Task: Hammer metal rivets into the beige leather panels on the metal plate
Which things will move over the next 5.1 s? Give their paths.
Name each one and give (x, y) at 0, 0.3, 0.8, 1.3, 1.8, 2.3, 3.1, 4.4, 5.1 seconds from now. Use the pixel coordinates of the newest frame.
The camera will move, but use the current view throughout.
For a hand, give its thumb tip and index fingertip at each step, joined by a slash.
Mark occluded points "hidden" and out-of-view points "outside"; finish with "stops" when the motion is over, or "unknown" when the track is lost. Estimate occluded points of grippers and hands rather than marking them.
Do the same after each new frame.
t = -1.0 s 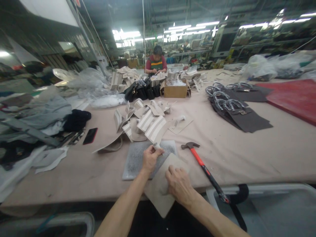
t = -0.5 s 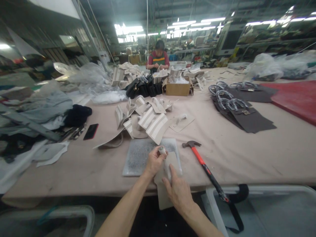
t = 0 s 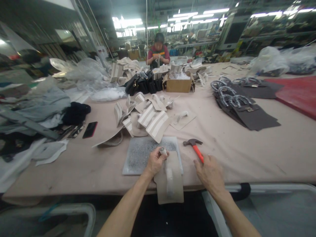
beige leather panel with handle: (169, 177) (169, 177) (169, 178) (170, 178) (169, 178) (169, 179) (168, 177) (183, 165) (174, 190)
orange and black claw hammer: (207, 168) (207, 168) (207, 169) (203, 170) (193, 164) (196, 167) (209, 169) stops
cylindrical metal rivet punch: (162, 153) (163, 153) (163, 152) (165, 152) (165, 154) (166, 157) (162, 152) (136, 163) (160, 157)
left hand: (168, 155)/(166, 152) (168, 155)/(167, 153) (168, 154)/(166, 152) (169, 156)/(169, 155) (168, 158)/(169, 158) (168, 159)/(170, 158) (167, 152)/(165, 151) (140, 163)/(136, 159) (167, 159)/(164, 155)
right hand: (197, 160)/(202, 157) (203, 163)/(205, 164) (203, 164)/(203, 164) (198, 163)/(198, 164) (190, 162)/(194, 168) (190, 167)/(195, 173) (172, 188)/(167, 186) (185, 179)/(182, 171) (172, 182)/(173, 175)

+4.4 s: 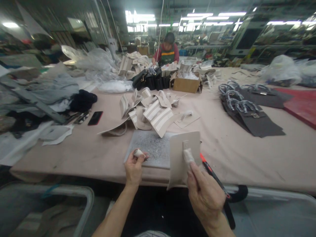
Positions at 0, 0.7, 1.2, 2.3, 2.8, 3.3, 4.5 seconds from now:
beige leather panel with handle: (185, 160) (173, 183) (173, 183) (171, 181) (171, 181) (172, 182) (174, 182)
cylindrical metal rivet punch: (139, 153) (163, 151) (167, 153) (165, 167) (166, 150) (167, 153) (171, 157)
left hand: (143, 154)/(139, 151) (169, 153)/(166, 149) (171, 159)/(171, 156) (165, 171)/(171, 164) (173, 153)/(170, 150) (173, 156)/(171, 152) (173, 160)/(174, 159)
right hand: (186, 173)/(183, 165) (172, 176)/(172, 170) (172, 177)/(172, 170) (169, 176)/(170, 169) (170, 175)/(170, 169) (170, 175)/(171, 169) (206, 166)/(207, 166)

